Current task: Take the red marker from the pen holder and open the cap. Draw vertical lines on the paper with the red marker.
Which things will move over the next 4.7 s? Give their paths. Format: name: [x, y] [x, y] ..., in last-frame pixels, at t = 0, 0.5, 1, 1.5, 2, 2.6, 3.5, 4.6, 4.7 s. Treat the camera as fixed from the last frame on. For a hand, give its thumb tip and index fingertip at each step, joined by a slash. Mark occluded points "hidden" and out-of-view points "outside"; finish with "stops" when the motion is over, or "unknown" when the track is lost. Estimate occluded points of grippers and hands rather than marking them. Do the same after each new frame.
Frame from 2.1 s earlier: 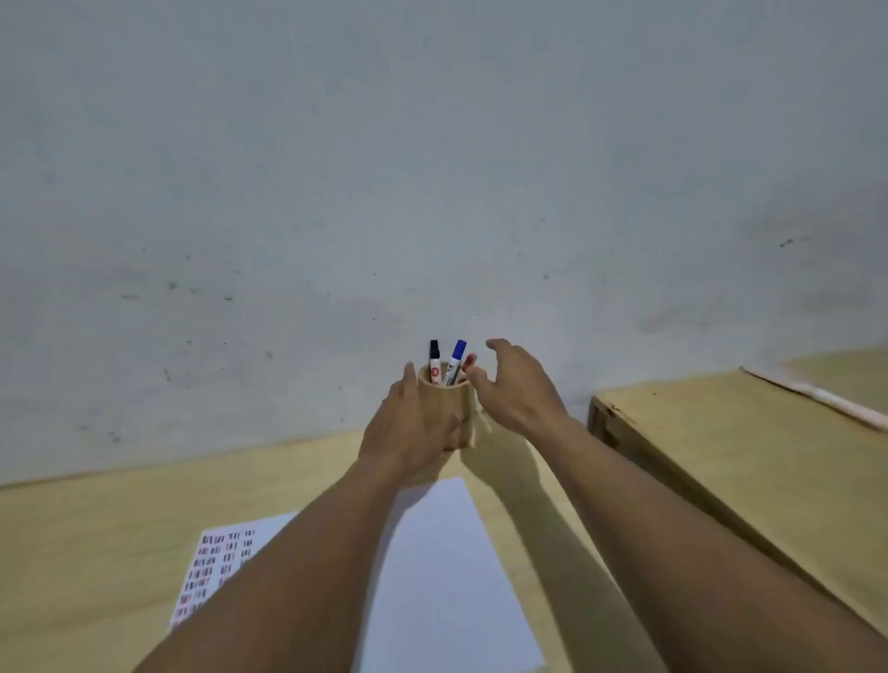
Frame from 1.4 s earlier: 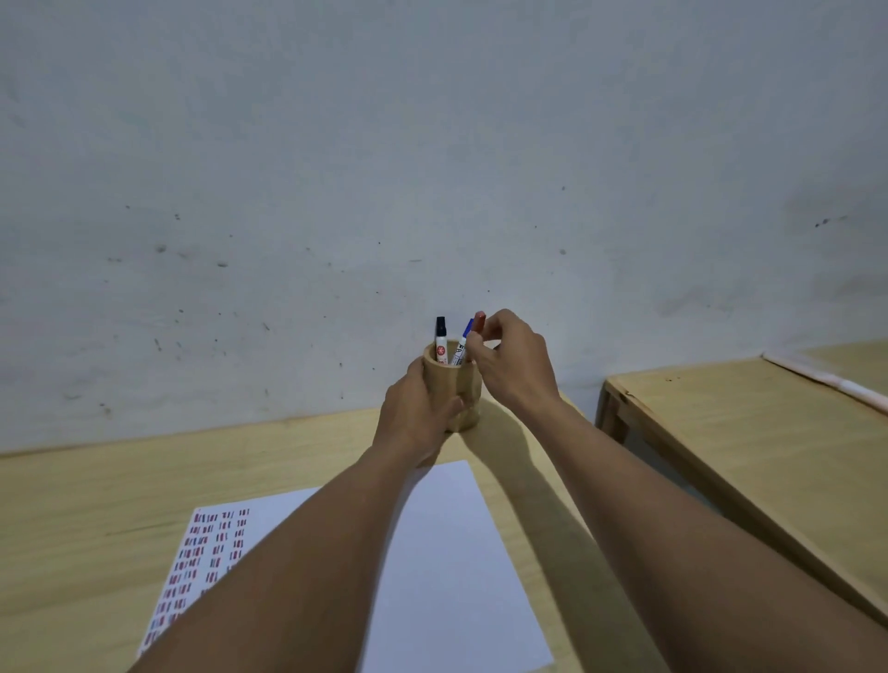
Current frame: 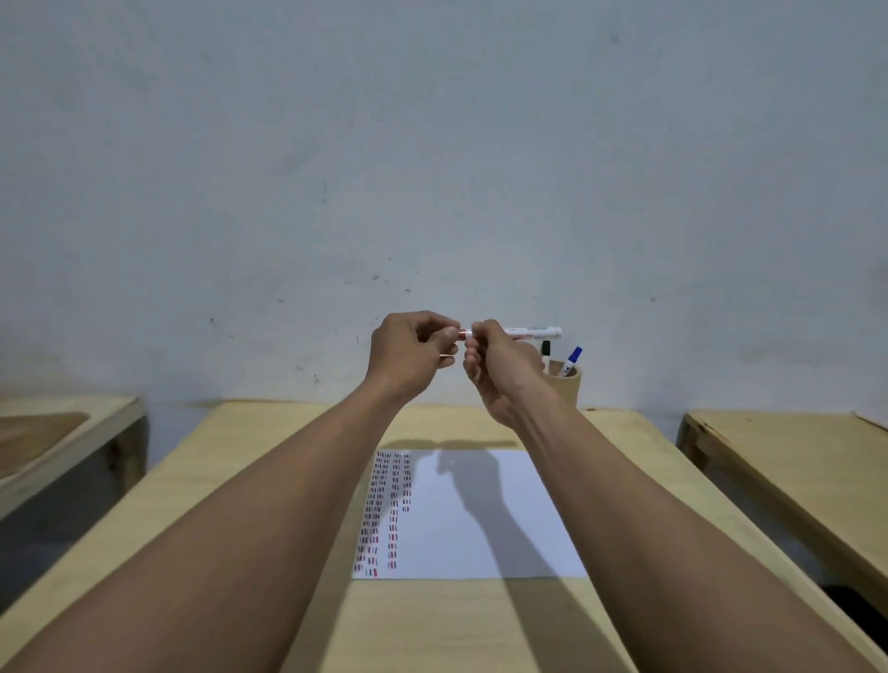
red marker: [505, 333] [473, 347] [460, 388] [437, 422] [441, 460] [435, 468] [454, 447] [475, 407] [484, 402]
red marker cap: [458, 334] [422, 350] [384, 406] [353, 452] [353, 452] [353, 452] [353, 452] [409, 413] [422, 407]
left hand: [449, 331]/[456, 334] [415, 346]/[419, 353] [342, 435]/[351, 433] [349, 457]/[340, 427] [347, 494]/[344, 465] [352, 497]/[344, 464] [359, 456]/[355, 429] [401, 409]/[406, 409] [413, 404]/[419, 403]
right hand: [474, 332]/[470, 336] [443, 347]/[434, 353] [429, 399]/[420, 409] [412, 436]/[415, 442] [411, 480]/[422, 493] [407, 486]/[420, 504] [418, 458]/[429, 464] [441, 403]/[440, 409] [447, 396]/[445, 405]

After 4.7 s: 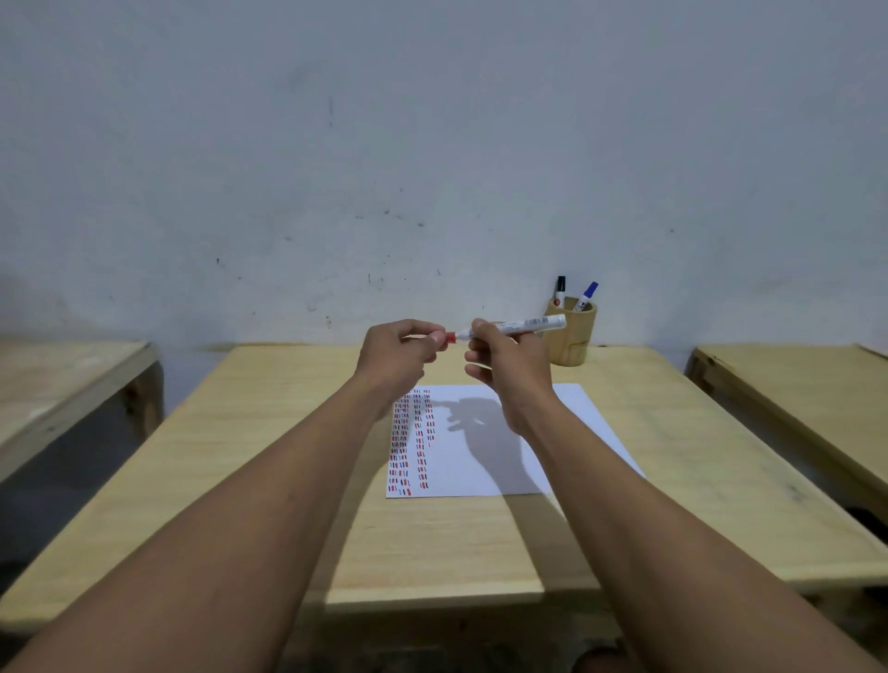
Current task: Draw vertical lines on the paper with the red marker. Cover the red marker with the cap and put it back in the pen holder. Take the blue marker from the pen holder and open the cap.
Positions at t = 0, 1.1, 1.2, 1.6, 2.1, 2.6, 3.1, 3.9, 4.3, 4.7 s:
red marker: [513, 327] [568, 298] [580, 282] [601, 267] [574, 295] stops
blue marker: [583, 301] [583, 301] [583, 301] [583, 301] [582, 300] [582, 298] [595, 260] [532, 270] [522, 287] [492, 305]
red marker cap: [448, 337] [558, 278] [575, 259] [621, 235] [574, 283] stops
blue marker cap: [591, 289] [591, 289] [591, 289] [591, 289] [590, 286] [590, 284] [597, 229] [499, 264] [467, 281] [399, 338]
left hand: [440, 334]/[446, 332] [551, 252]/[556, 255] [541, 255]/[548, 249] [570, 325]/[534, 291] [576, 324]/[558, 322] [583, 337]/[556, 314] [555, 307]/[532, 285] [491, 259]/[499, 257] [454, 276]/[461, 279] [392, 328]/[393, 323]
right hand: [475, 324]/[473, 333] [569, 302]/[562, 312] [584, 287]/[579, 305] [611, 254]/[610, 252] [578, 295]/[577, 306] [582, 299]/[586, 300] [599, 239]/[603, 235] [538, 259]/[542, 289] [482, 280]/[479, 285] [454, 313]/[451, 318]

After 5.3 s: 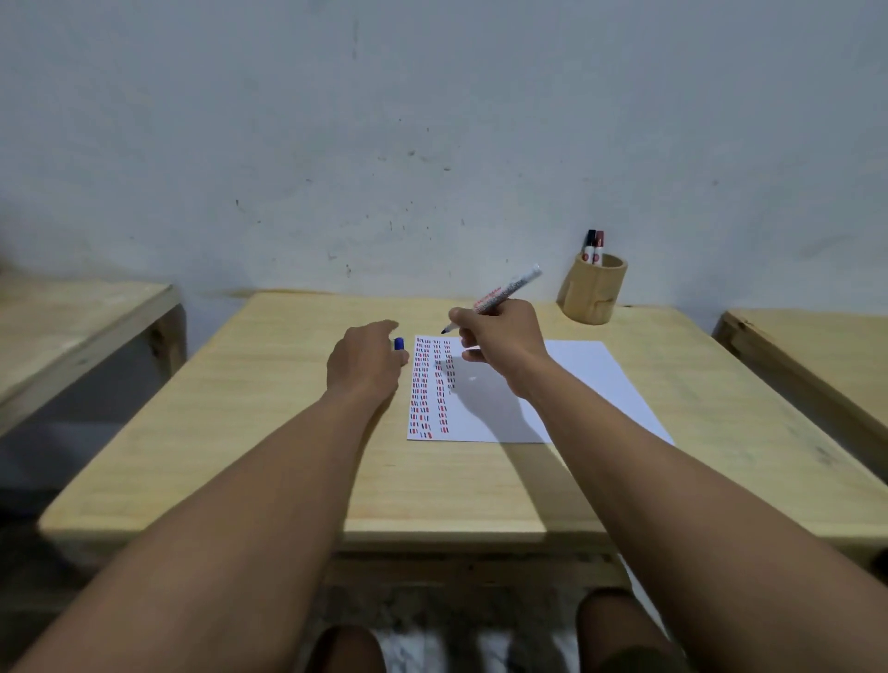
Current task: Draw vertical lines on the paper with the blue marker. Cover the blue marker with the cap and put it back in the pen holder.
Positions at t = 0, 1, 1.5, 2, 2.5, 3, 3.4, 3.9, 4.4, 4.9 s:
blue marker: [494, 298] [492, 351] [504, 343] [510, 324] [542, 278] [561, 269] [554, 262] [624, 226] [638, 222] hidden
blue marker cap: [398, 344] [398, 344] [398, 344] [430, 317] [468, 284] [506, 258] [533, 251] [615, 196] [654, 191] hidden
left hand: [402, 348]/[391, 321] [401, 380]/[391, 356] [390, 366]/[380, 358] [390, 347]/[402, 344] [457, 278]/[465, 274] [494, 253]/[507, 249] [518, 236]/[528, 236] [573, 213]/[580, 214] [608, 288]/[568, 259] [590, 300]/[595, 282]
right hand: [458, 313]/[461, 322] [462, 368]/[473, 382] [468, 356]/[470, 373] [483, 328]/[475, 339] [504, 273]/[499, 281] [530, 253]/[523, 262] [561, 255]/[562, 261] [618, 235]/[616, 250] [639, 219]/[641, 214] [619, 250]/[616, 251]

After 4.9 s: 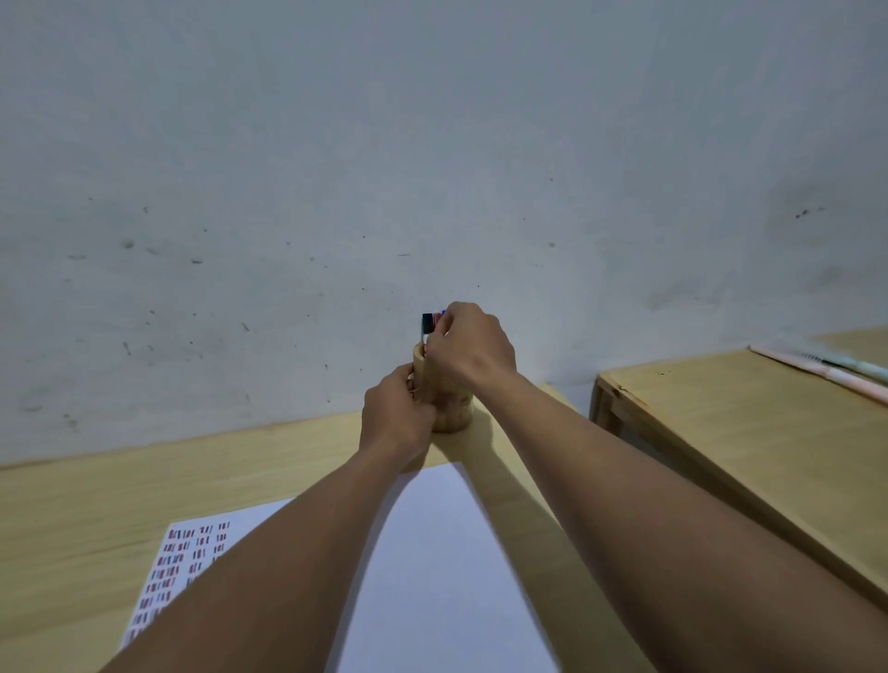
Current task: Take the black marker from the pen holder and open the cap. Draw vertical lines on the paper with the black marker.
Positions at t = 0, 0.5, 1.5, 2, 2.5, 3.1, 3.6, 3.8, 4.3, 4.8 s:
black marker: [426, 339] [413, 335] [342, 328] [340, 329] [260, 400] [250, 508] [277, 543] stops
black marker cap: [427, 322] [414, 321] [313, 323] [242, 336] [82, 472] [91, 586] [86, 603] stops
left hand: [424, 403]/[429, 376] [402, 397]/[416, 371] [291, 306]/[300, 310] [209, 331]/[217, 331] [65, 452]/[76, 455] [92, 606]/[80, 562] outside/[67, 611] outside/[66, 609] outside/[64, 612] outside/[41, 626]
right hand: [444, 337]/[442, 337] [426, 336]/[429, 344] [332, 321]/[331, 327] [261, 315]/[249, 357] [167, 452]/[156, 460] [164, 589]/[180, 603] [198, 615]/[218, 635] [197, 614]/[219, 632] [197, 625]/[225, 638] [193, 624]/[223, 637]

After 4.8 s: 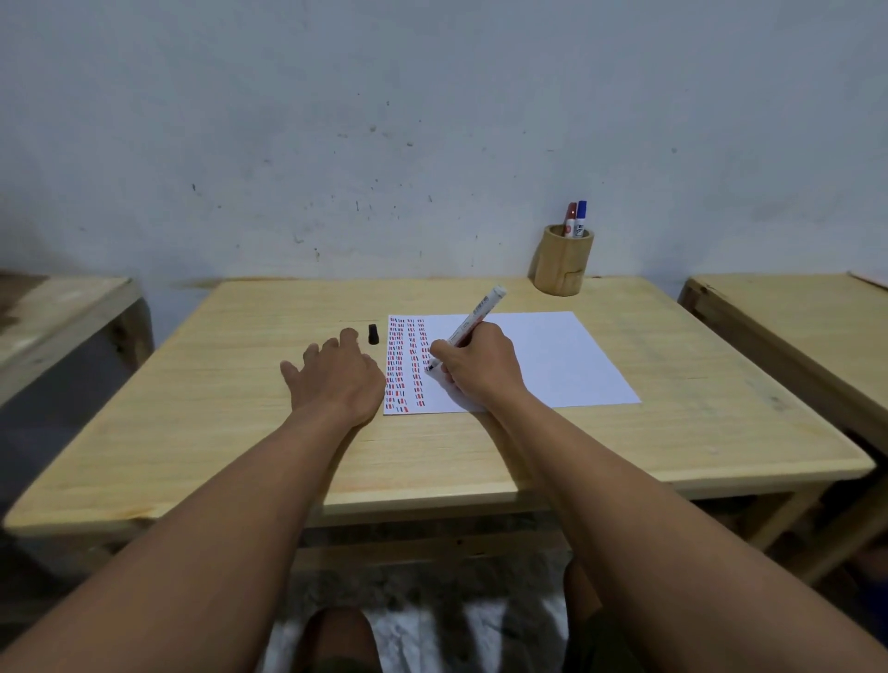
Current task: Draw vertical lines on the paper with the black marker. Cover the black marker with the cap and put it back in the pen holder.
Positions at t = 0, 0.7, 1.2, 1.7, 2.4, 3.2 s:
black marker: [469, 326] [497, 286] [535, 245] [552, 253] [588, 185] [584, 201]
black marker cap: [373, 333] [399, 297] [467, 249] [502, 240] [583, 146] [593, 170]
left hand: [361, 358]/[351, 340] [389, 287]/[398, 287] [457, 241]/[461, 245] [492, 229]/[499, 231] [530, 156]/[540, 176] [570, 250]/[556, 240]
right hand: [439, 345]/[449, 359] [468, 289]/[462, 299] [497, 237]/[487, 250] [521, 240]/[516, 248] [581, 187]/[575, 198] [584, 200]/[584, 196]

